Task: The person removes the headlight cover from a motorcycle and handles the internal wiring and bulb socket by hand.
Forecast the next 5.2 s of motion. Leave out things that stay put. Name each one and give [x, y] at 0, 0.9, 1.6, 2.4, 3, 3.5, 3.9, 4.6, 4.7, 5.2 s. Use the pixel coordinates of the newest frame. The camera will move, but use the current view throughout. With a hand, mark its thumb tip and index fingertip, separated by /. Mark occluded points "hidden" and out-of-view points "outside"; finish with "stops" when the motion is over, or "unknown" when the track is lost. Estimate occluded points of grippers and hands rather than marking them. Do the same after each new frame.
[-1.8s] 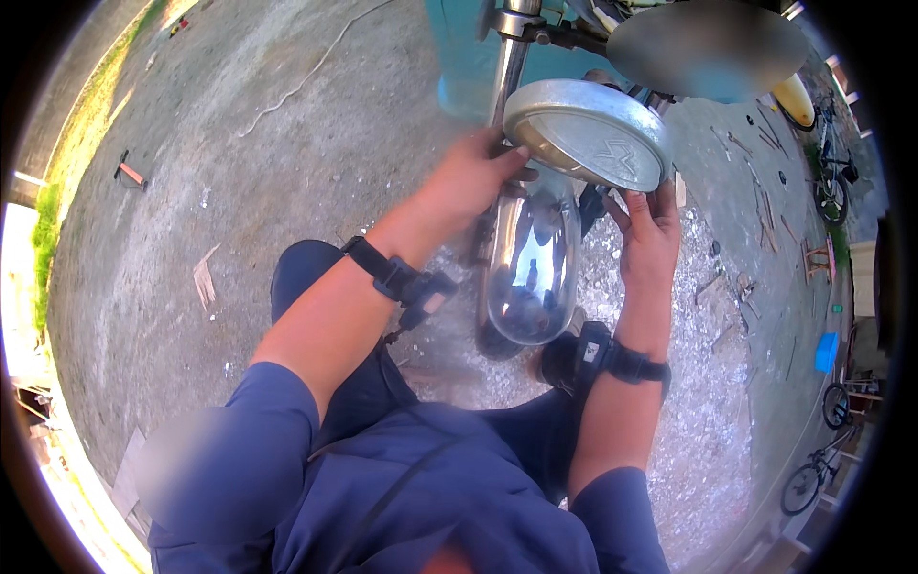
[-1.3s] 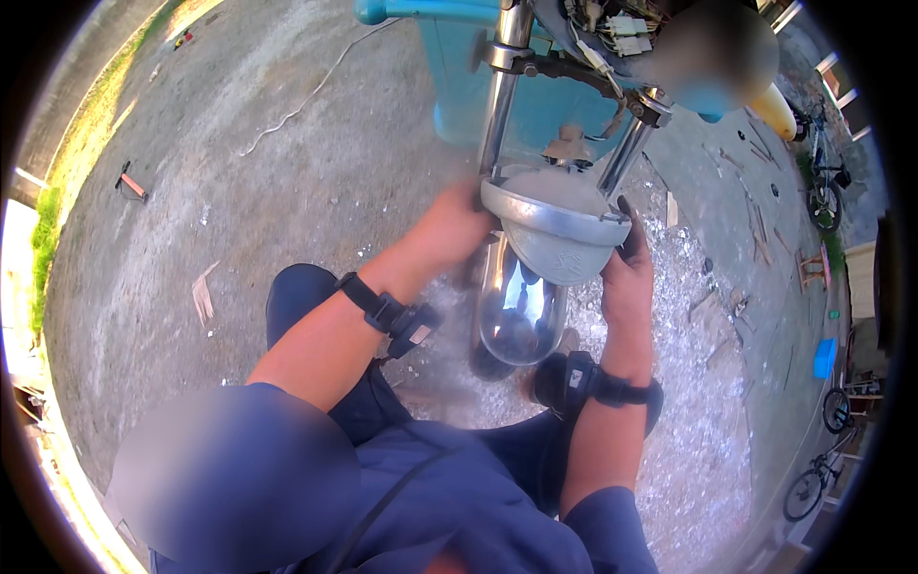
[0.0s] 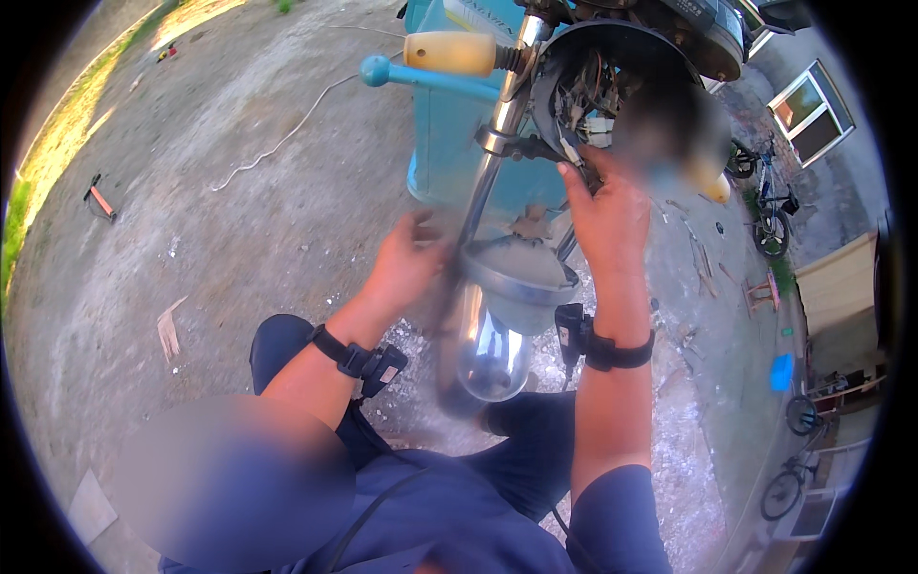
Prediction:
left hand: [440, 245]/[428, 214] [445, 246]/[438, 222] [448, 249]/[446, 228] [456, 253]/[450, 234] [461, 256]/[458, 236] stops
right hand: [568, 168]/[585, 151] [573, 153]/[589, 147] [589, 108]/[612, 93] [608, 105]/[632, 98] [588, 88]/[630, 84] [610, 99]/[632, 88] [616, 100]/[619, 94] [601, 93]/[603, 95] [606, 93]/[606, 97] [634, 96]/[628, 104]

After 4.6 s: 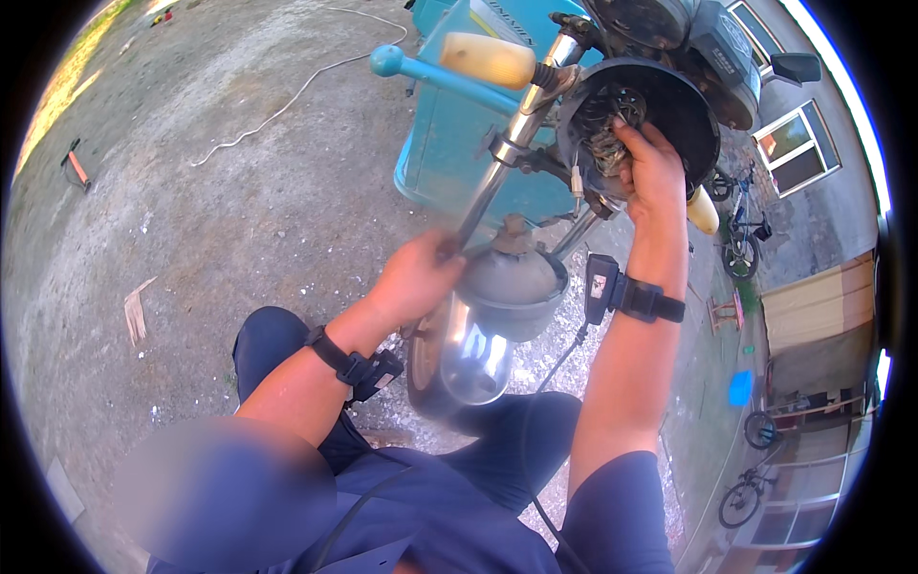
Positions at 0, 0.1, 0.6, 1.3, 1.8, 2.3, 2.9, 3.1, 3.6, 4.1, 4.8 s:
cable with white plug connector: [577, 181] [577, 181] [577, 181] [577, 181] [577, 181] [577, 181] [577, 181] [577, 181] [561, 167] [569, 177] [567, 179]
left hand: [458, 261]/[455, 244] [458, 261]/[455, 244] [456, 261]/[451, 241] [454, 262]/[451, 242] [454, 264]/[452, 245] [460, 263]/[456, 246] [551, 209]/[528, 180] [577, 187]/[552, 173] [558, 172]/[554, 162] [572, 181]/[566, 188] [568, 195]/[553, 182]
right hand: [615, 119]/[614, 120] [619, 119]/[617, 123] [645, 127]/[637, 132] [659, 126]/[646, 126] [671, 125]/[655, 128] [647, 122]/[640, 126] [629, 153]/[635, 145] [624, 152]/[628, 140] [631, 137]/[636, 128] [593, 149]/[608, 125] [607, 132]/[621, 112]

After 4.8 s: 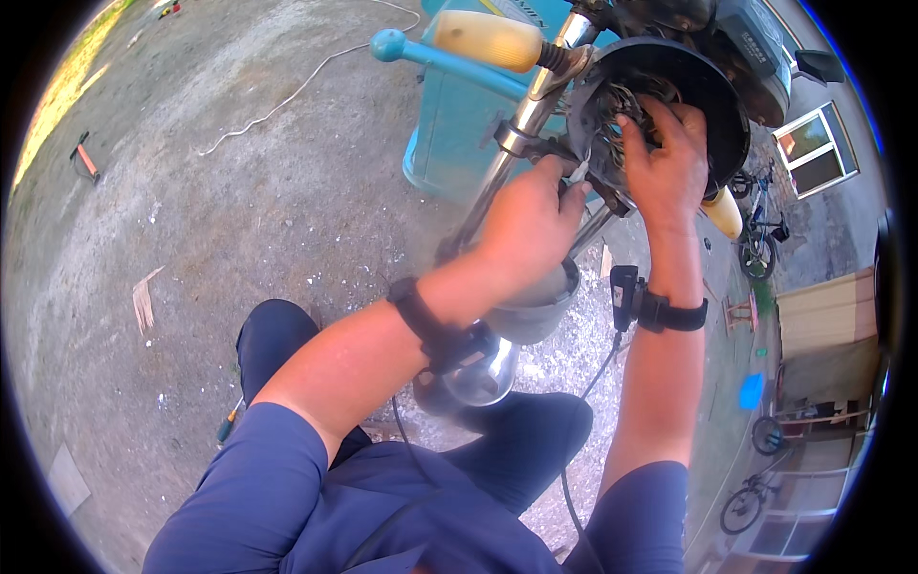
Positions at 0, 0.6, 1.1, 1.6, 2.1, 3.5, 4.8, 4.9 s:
round chrome headlight unit: [536, 304] [536, 304] [536, 304] [536, 304] [536, 304] [536, 304] [536, 304] [530, 282]
cable with white plug connector: [579, 171] [625, 170] [610, 179] [615, 181] [619, 182] [624, 212] [596, 182] [596, 182]
left hand: [581, 188]/[565, 173] [635, 191]/[618, 171] [618, 239]/[614, 186] [579, 263]/[575, 209] [481, 116]/[476, 101] [541, 80]/[561, 103] [501, 222]/[494, 203] [510, 242]/[500, 208]
right hand: [624, 121]/[639, 99] [629, 124]/[644, 101] [614, 156]/[636, 153] [597, 154]/[600, 145] [620, 183]/[625, 159] [645, 193]/[649, 191] [581, 270]/[595, 251] [580, 273]/[588, 256]

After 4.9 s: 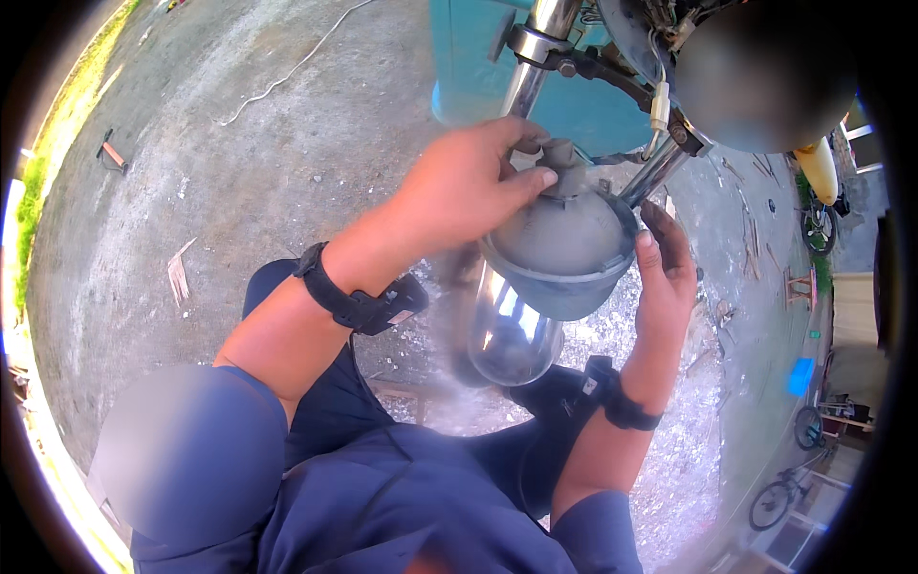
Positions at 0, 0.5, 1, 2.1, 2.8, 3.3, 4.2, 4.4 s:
round chrome headlight unit: [561, 247] [553, 248] [545, 253] [590, 244] [651, 258] [653, 282] [543, 314] [532, 318]
bulb socket with black rubber boot: [562, 166] [561, 166] [560, 151] [632, 179] [707, 210] [718, 216] [654, 214] [646, 237]
left hand: [546, 187]/[533, 143] [552, 196]/[560, 137] [552, 152]/[545, 122] [383, 33]/[397, 37] [301, 26]/[323, 29] [475, 189]/[482, 119] [495, 272]/[524, 190] [480, 269]/[519, 190]
right hand: [640, 231]/[650, 208] [621, 239]/[624, 213] [619, 243]/[623, 215] [653, 259]/[648, 222] [664, 287]/[683, 268] [662, 292]/[674, 273] [657, 286]/[610, 235] [707, 295]/[617, 210]

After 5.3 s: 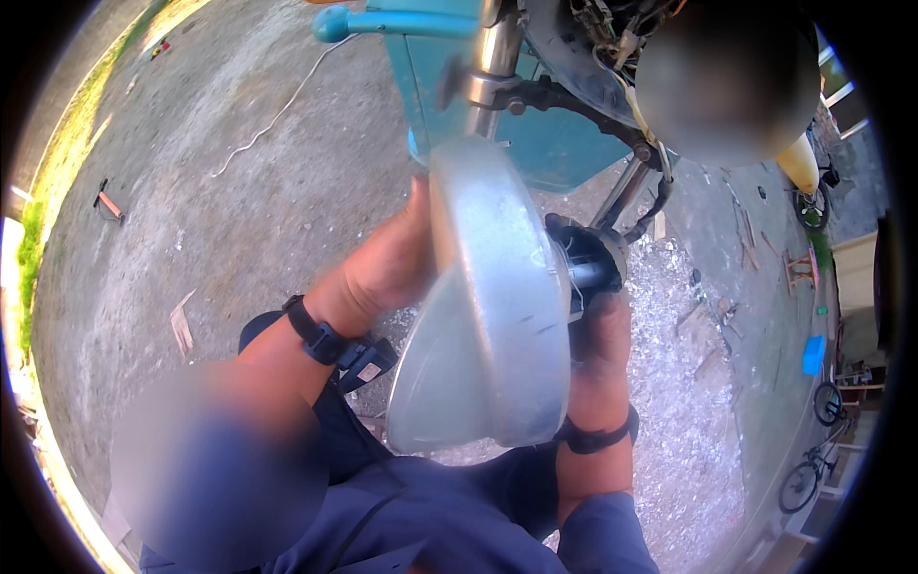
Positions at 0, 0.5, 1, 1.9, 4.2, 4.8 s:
round chrome headlight unit: [495, 301] [433, 301] [412, 308] [421, 316] [423, 339] [423, 347]
bulb socket with black rubber boot: [592, 263] [548, 283] [530, 295] [525, 292] [505, 316] [499, 325]
left hand: [423, 165]/[496, 181] [412, 177]/[451, 191] [364, 148]/[445, 203] [330, 156]/[430, 207] [375, 215]/[435, 234] [384, 229]/[434, 248]
right hand: [617, 304]/[562, 223] [584, 313]/[527, 232] [575, 299]/[521, 250] [560, 270]/[515, 255] [516, 297]/[513, 280] [508, 302]/[504, 288]

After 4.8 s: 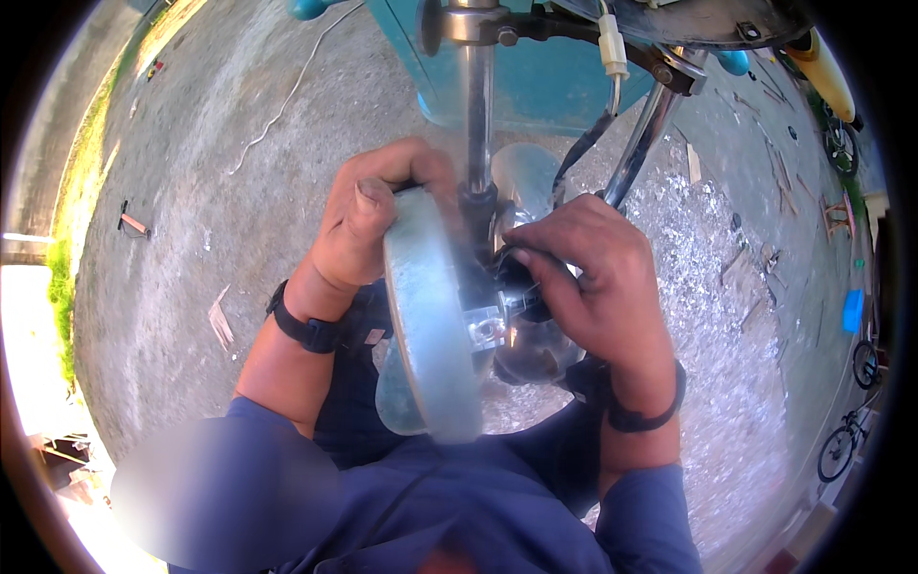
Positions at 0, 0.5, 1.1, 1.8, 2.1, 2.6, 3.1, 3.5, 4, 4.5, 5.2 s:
round chrome headlight unit: [435, 316] [444, 319] [428, 312] [377, 299] [356, 292] [347, 280] [342, 273] [337, 273] [341, 279] [329, 277] [319, 278]
bulb socket with black rubber boot: [524, 283] [526, 274] [527, 262] [537, 226] [531, 227] [522, 235] [511, 240] [506, 249] [492, 254] [499, 259] [490, 256]
left hand: [361, 189]/[443, 205] [361, 202]/[439, 212] [325, 190]/[417, 199] [283, 113]/[390, 165] [314, 108]/[394, 166] [344, 112]/[410, 171] [355, 120]/[418, 174] [357, 121]/[414, 176] [357, 117]/[423, 171] [349, 115]/[411, 166] [331, 110]/[394, 166]
right hand: [532, 256]/[524, 240] [535, 244]/[529, 233] [535, 249]/[526, 216] [566, 240]/[558, 189] [560, 237]/[555, 189] [561, 241]/[561, 195] [564, 250]/[504, 212] [549, 273]/[498, 224] [541, 269]/[520, 235] [518, 295]/[508, 208] [563, 274]/[551, 202]

